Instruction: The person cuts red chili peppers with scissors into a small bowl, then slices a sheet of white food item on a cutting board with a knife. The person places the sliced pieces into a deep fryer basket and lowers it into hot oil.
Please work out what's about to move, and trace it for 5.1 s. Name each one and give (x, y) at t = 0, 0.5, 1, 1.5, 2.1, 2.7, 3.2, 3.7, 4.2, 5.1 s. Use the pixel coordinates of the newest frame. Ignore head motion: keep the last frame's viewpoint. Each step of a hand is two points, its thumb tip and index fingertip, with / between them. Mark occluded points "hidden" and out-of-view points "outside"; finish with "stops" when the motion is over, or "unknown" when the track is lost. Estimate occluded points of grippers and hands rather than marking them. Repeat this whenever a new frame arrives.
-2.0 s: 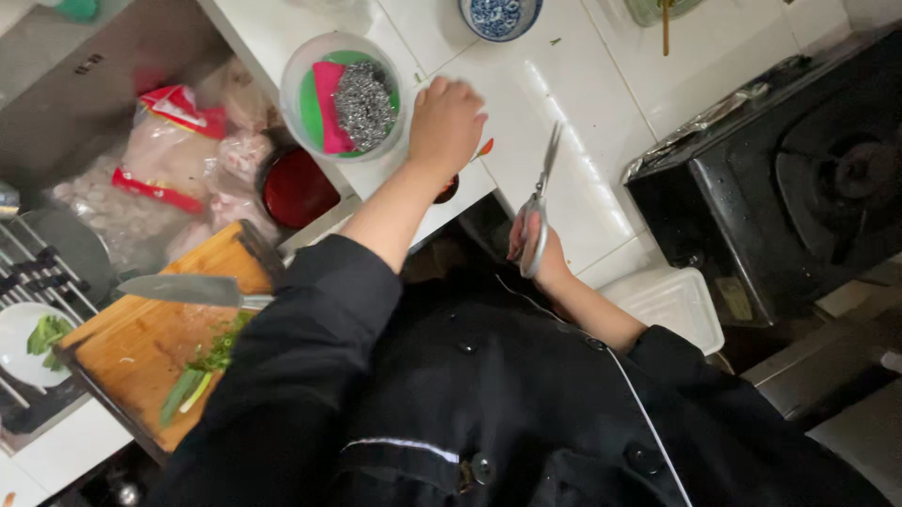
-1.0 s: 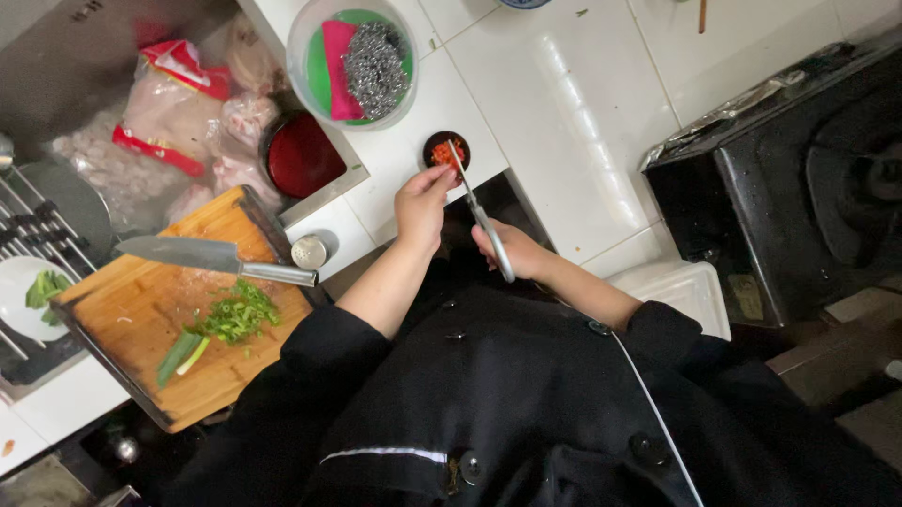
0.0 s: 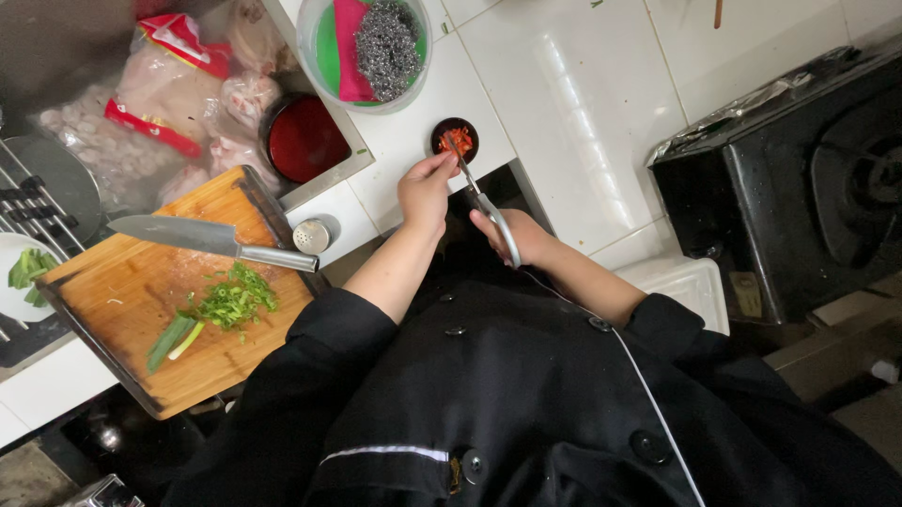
silver kitchen scissors: (482, 201) (479, 204) (481, 202) (480, 203) (478, 203) (480, 205) (483, 199) (506, 193) (529, 144) (574, 124)
small black bowl: (454, 139) (454, 139) (454, 139) (454, 139) (454, 139) (454, 139) (454, 139) (454, 139) (459, 150) (530, 284)
left hand: (452, 158)/(452, 154) (451, 157)/(450, 153) (452, 160)/(450, 153) (450, 160)/(448, 154) (448, 160)/(445, 156) (449, 158)/(430, 161) (448, 152)/(434, 159) outside (456, 159)/(454, 117) (513, 285)/(520, 224)
right hand: (474, 213)/(492, 243) (475, 216)/(482, 238) (475, 215)/(493, 244) (475, 216)/(493, 244) (477, 214)/(489, 244) (480, 219)/(486, 241) (481, 211)/(493, 247) (497, 205)/(502, 227) (529, 178)/(550, 166) (538, 258)/(533, 221)

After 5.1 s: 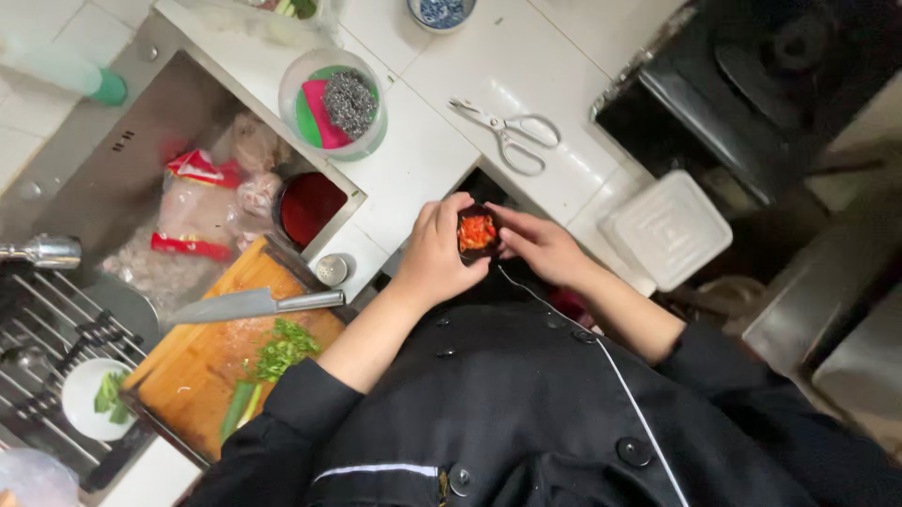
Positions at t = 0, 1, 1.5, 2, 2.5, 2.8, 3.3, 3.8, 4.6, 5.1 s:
small black bowl: (476, 232) outside outside outside outside outside outside hidden hidden hidden
translucent square lid: (671, 230) (671, 230) (671, 230) (671, 230) (671, 230) (671, 230) (671, 230) (671, 230) (671, 230) (628, 120)
left hand: (483, 257)/(466, 198) (665, 461)/(661, 450) outside outside outside outside outside outside (505, 357)/(508, 351) (532, 189)/(536, 187)
right hand: (504, 233)/(491, 206) outside outside outside outside outside outside outside (633, 232)/(648, 190) (597, 179)/(605, 170)

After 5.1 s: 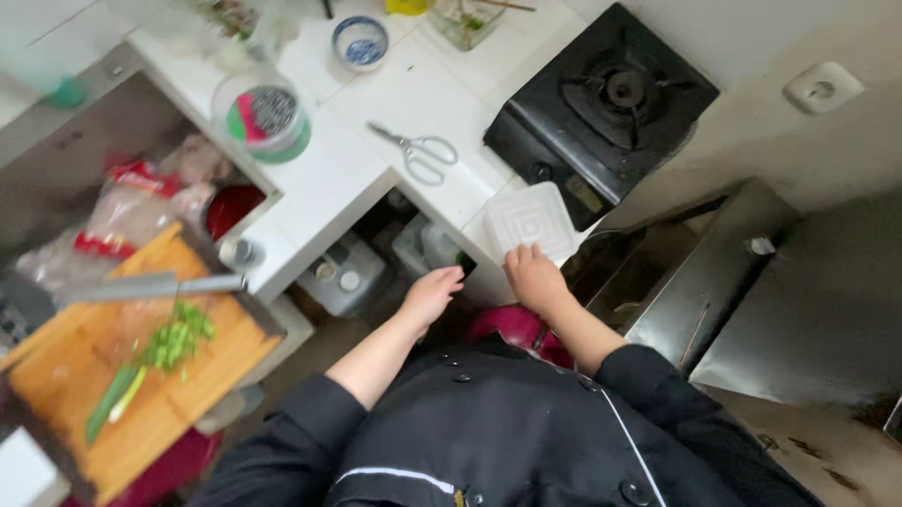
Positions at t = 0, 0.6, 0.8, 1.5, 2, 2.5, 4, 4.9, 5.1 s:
translucent square lid: (531, 223) (523, 238) (526, 240) (568, 204) (444, 137) stops
clear square plastic container: (527, 228) (518, 242) (522, 246) (527, 239) (531, 221) stops
stack of wonton wrappers: hidden hidden hidden (519, 229) (519, 229) (525, 235) (530, 200) stops
printed clear plastic packaging: hidden hidden hidden (518, 245) (528, 234) (527, 248) (524, 228) (515, 223) (516, 223)
left hand: (455, 274)/(460, 272) (494, 240)/(488, 236) (492, 248)/(485, 237) (487, 229)/(479, 218) (456, 184)/(453, 161) (498, 237)/(494, 191) (508, 227)/(516, 200) (510, 231)/(528, 210) (507, 232)/(527, 212)
right hand: (509, 269)/(516, 262) (499, 252)/(511, 241) (497, 252)/(509, 247) (619, 220)/(605, 210) (532, 240)/(543, 244) (529, 242)/(540, 256) (547, 226)/(557, 216) (527, 213)/(533, 201) (526, 213)/(531, 198)

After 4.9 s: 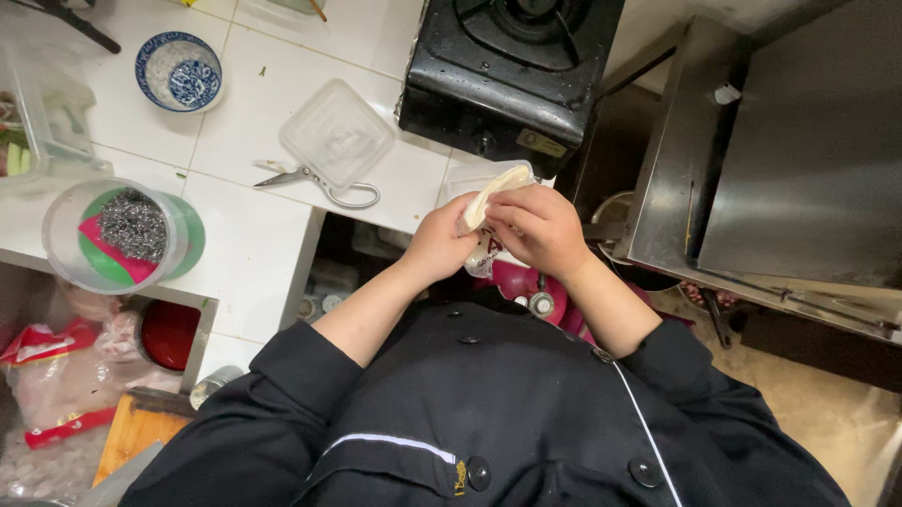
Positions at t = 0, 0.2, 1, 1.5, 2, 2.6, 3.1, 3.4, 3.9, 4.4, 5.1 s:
stack of wonton wrappers: (492, 194) (491, 193) (479, 208) (503, 188) (519, 182) (482, 143) (479, 201) stops
printed clear plastic packaging: (483, 242) (484, 241) (485, 246) (496, 229) (506, 223) (497, 216) hidden hidden hidden hidden hidden
thin white wonton sheets: hidden hidden hidden (524, 191) (543, 183) (532, 235) (571, 229) (533, 262) (495, 342) (433, 437) outside
left hand: (479, 233)/(487, 198) (476, 235)/(486, 199) (473, 240)/(481, 201) (484, 229)/(481, 182) (512, 196)/(508, 188) (468, 150)/(468, 146) (569, 261)/(561, 223) (534, 260)/(537, 234) (499, 359)/(503, 336) (440, 446)/(440, 425) outside
right hand: (491, 222)/(492, 211) (490, 221)/(488, 207) (489, 221)/(490, 212) (530, 200)/(530, 190) (526, 216)/(526, 205) (570, 223)/(578, 217) (584, 228)/(584, 220) (545, 257)/(541, 233) (501, 337)/(501, 325) (443, 428)/(438, 422) outside

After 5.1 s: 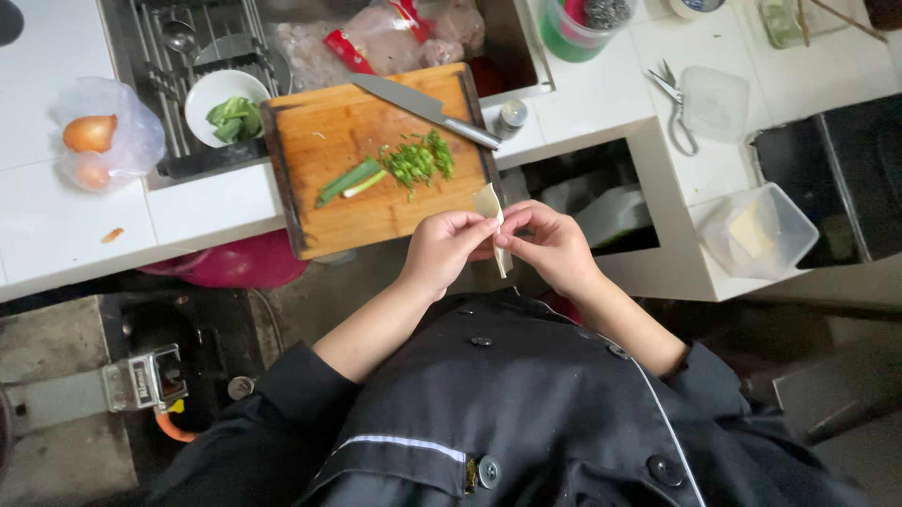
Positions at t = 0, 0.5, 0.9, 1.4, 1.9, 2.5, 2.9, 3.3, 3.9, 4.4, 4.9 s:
thin white wonton sheets: (495, 225) (402, 176) (419, 133) (372, 127) (312, 113) (265, 171) (257, 176) (312, 158) (314, 150) stops
steel chef's knife: (424, 108) (424, 108) (424, 108) (424, 108) (424, 108) (424, 108) (424, 108) (419, 88) (386, 121) (354, 182) (353, 181)
bunch of green onion stalks: (351, 182) (351, 182) (351, 182) (351, 182) (351, 182) (351, 182) (331, 112) (333, 103) stops
left hand: (489, 223)/(499, 227) (429, 191)/(431, 193) (421, 162)/(421, 160) (338, 151)/(347, 143) (344, 157)/(361, 151) (277, 191)/(288, 188) (276, 196)/(287, 193) (325, 187)/(306, 170) (341, 210)/(315, 182) (338, 208)/(317, 183) (329, 193)/(287, 177)
right hand: (502, 239)/(503, 236) (428, 205)/(436, 199) (458, 165)/(466, 164) (451, 139)/(452, 125) (353, 158)/(352, 129) (358, 159)/(341, 133) (361, 130)/(350, 108) (453, 138)/(448, 103) (420, 167)/(425, 159) (386, 215)/(398, 208) (387, 216)/(399, 207)

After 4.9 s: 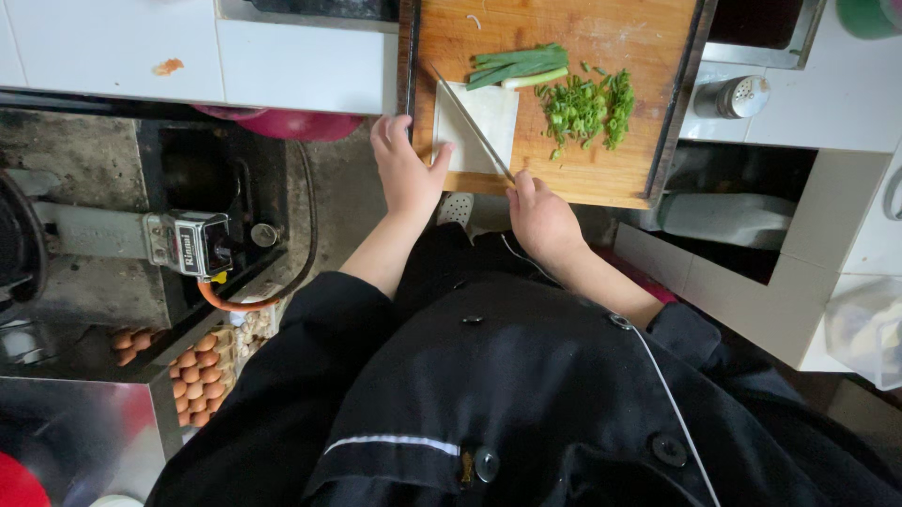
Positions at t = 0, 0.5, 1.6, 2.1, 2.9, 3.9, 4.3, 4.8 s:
triangular wonton sheet half: hidden hidden hidden hidden hidden (428, 129) (382, 121) (364, 111)
steel chef's knife: (483, 144) (482, 143) (478, 147) (476, 143) (477, 147) (467, 148) (493, 122) outside
left hand: (449, 147)/(406, 118) (451, 138)/(385, 114) (454, 142)/(386, 117) (452, 144)/(384, 120) (451, 142)/(381, 118) (435, 143)/(422, 140) (383, 128)/(379, 113) (356, 116)/(359, 116)
right hand: (510, 194)/(526, 184) (510, 194)/(524, 187) (514, 201)/(519, 182) (507, 195)/(517, 182) (511, 197)/(522, 179) (500, 191)/(510, 183) (532, 177)/(545, 170) (599, 64)/(624, 34)

